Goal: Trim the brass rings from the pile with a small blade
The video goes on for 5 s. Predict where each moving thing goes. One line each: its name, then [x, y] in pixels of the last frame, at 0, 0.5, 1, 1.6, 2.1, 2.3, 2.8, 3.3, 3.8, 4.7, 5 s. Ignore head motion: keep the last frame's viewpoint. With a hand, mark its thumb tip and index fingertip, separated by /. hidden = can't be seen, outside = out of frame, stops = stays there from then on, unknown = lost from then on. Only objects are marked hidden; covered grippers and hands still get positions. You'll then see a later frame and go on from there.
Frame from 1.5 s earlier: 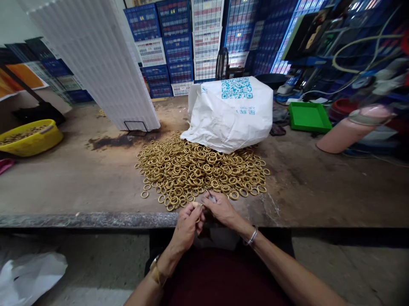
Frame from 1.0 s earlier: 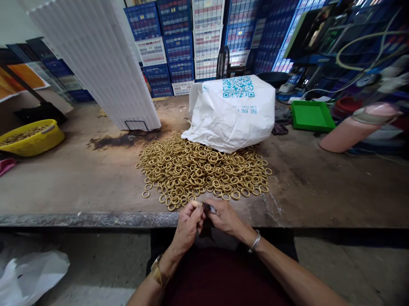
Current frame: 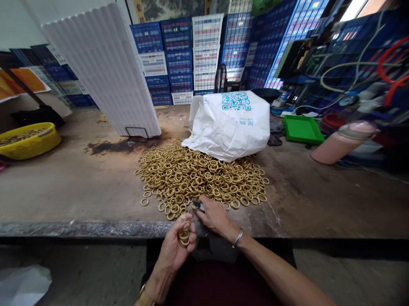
small trimming blade: [199, 206] [212, 205] [216, 208] [216, 208] [209, 219] [209, 219] [198, 208] [215, 205] [212, 207] [209, 219] [207, 210]
bunch of brass rings: [184, 235] [191, 230] hidden hidden hidden hidden [187, 236] [193, 233] hidden hidden hidden
brass ring: hidden [199, 204] [199, 204] [199, 204] [199, 204] [199, 204] [201, 208] [203, 213] [203, 216] stops
left hand: [186, 220]/[190, 219] [196, 215]/[197, 216] [205, 213]/[206, 218] [205, 213]/[205, 220] [204, 214]/[203, 223] [203, 216]/[202, 226] [190, 220]/[191, 224] [197, 213]/[198, 212] [203, 214]/[203, 216] [206, 215]/[204, 221] [202, 220]/[201, 226]
right hand: [199, 209]/[200, 205] [211, 209]/[211, 208] [207, 211]/[209, 213] [211, 211]/[210, 215] [210, 221]/[207, 223] [211, 222]/[207, 223] [201, 211]/[199, 207] [206, 212]/[209, 215] [205, 212]/[209, 215] [213, 222]/[209, 223] [213, 215]/[210, 213]

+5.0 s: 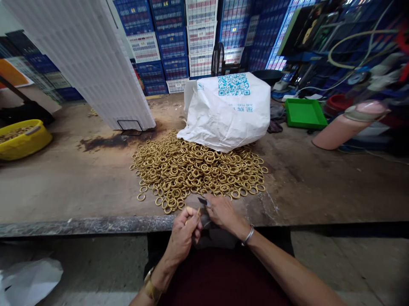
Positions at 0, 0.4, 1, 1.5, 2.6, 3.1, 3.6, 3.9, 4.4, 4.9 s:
small trimming blade: [204, 202] [194, 195] [208, 196] [201, 196] [212, 196] [210, 197] [209, 204] [204, 210] [204, 206] [206, 203]
bunch of brass rings: hidden [186, 226] [184, 223] [183, 225] hidden [196, 222] [193, 223] [194, 224] [189, 225] [184, 225]
brass ring: hidden hidden [199, 200] [199, 200] [201, 201] [200, 204] [198, 205] [197, 205] [196, 209] hidden
left hand: [199, 214]/[198, 219] [189, 210]/[190, 214] [186, 207]/[187, 213] [185, 205]/[187, 210] [199, 202]/[200, 205] [199, 202]/[199, 209] [195, 205]/[194, 210] [195, 205]/[195, 211] [196, 210]/[196, 218] [185, 209]/[188, 210]
right hand: [210, 207]/[207, 205] [201, 198]/[196, 193] [205, 201]/[203, 197] [200, 200]/[200, 195] [204, 196]/[204, 199] [202, 198]/[204, 204] [204, 204]/[202, 209] [204, 211]/[201, 213] [208, 208]/[204, 208] [204, 207]/[205, 203]

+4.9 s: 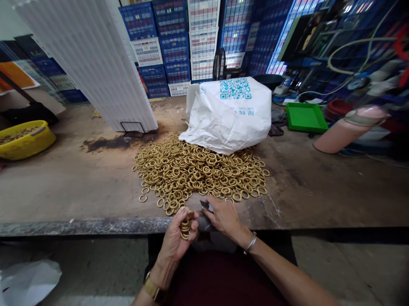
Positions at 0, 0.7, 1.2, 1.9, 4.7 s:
small trimming blade: [207, 206] [214, 200] [212, 202] [214, 203] [212, 205]
left hand: [187, 210]/[189, 211] [199, 211]/[198, 207] [200, 215]/[203, 215] [203, 211]/[205, 218] [129, 249]/[134, 230]

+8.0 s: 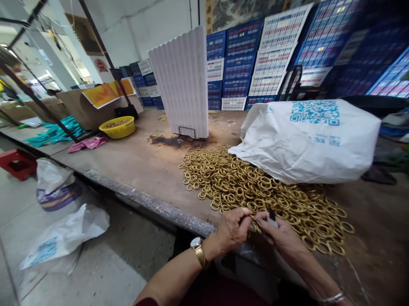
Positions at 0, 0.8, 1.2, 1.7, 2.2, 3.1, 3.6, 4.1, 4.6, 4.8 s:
small trimming blade: [272, 218] [266, 222] [270, 230] [254, 237] [253, 232] [268, 226] [267, 224] [251, 235] [258, 231] [251, 233]
bunch of brass rings: hidden hidden hidden hidden [232, 228] hidden hidden hidden [226, 227] [220, 223]
brass ring: [254, 220] [251, 225] [255, 230] [252, 229] hidden hidden hidden hidden hidden hidden
left hand: [249, 218]/[257, 216] [254, 227]/[253, 235] [253, 228]/[253, 235] [255, 233]/[251, 241] [232, 222]/[231, 225] [251, 225]/[248, 227] [252, 225]/[250, 235] [248, 225]/[246, 232] [232, 214]/[231, 218] [225, 213]/[226, 212]
right hand: [256, 218]/[258, 221] [252, 219]/[254, 227] [259, 225]/[259, 233] [258, 240]/[253, 239] [258, 236]/[252, 230] [253, 225]/[256, 231] [252, 220]/[254, 228] [252, 238]/[248, 240] [257, 231]/[253, 228] [252, 235]/[247, 227]

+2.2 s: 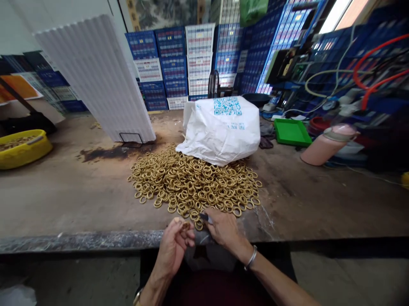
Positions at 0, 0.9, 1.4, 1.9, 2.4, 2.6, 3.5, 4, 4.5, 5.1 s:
small trimming blade: [206, 218] [213, 209] [212, 208] [204, 223] [210, 216] [205, 220] [215, 205] [213, 205] [215, 204] [208, 212]
bunch of brass rings: [185, 226] hidden hidden hidden [179, 229] [174, 228] hidden hidden hidden hidden
left hand: [184, 221]/[185, 223] [201, 215]/[200, 217] [200, 215]/[201, 224] [198, 217]/[199, 223] [182, 213]/[183, 217] [177, 215]/[178, 213] [200, 211]/[200, 209] [202, 208]/[203, 214] [202, 210]/[202, 215] [202, 212]/[201, 217]
right hand: [211, 220]/[206, 217] [202, 214]/[207, 218] [201, 210]/[204, 216] [206, 225]/[203, 228] [209, 216]/[206, 214] [206, 222]/[201, 216] [210, 206]/[210, 206] [205, 205]/[207, 211] [206, 205]/[206, 210] [210, 216]/[207, 217]

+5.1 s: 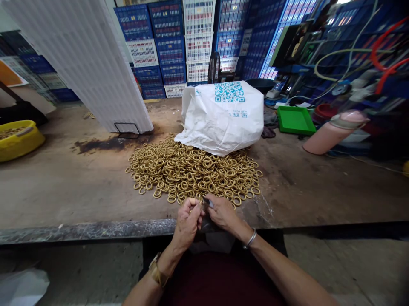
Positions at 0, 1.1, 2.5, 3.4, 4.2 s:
small trimming blade: [208, 202] [207, 196] [205, 201] [208, 199] [195, 204]
left hand: [202, 203]/[201, 207] [190, 204]/[191, 207] [194, 208]/[192, 210] [198, 215]/[195, 218] [207, 234]/[208, 234]
right hand: [210, 206]/[207, 207] [200, 197]/[201, 203] [195, 204]/[193, 202] [199, 202]/[199, 207] [200, 207]/[195, 206]

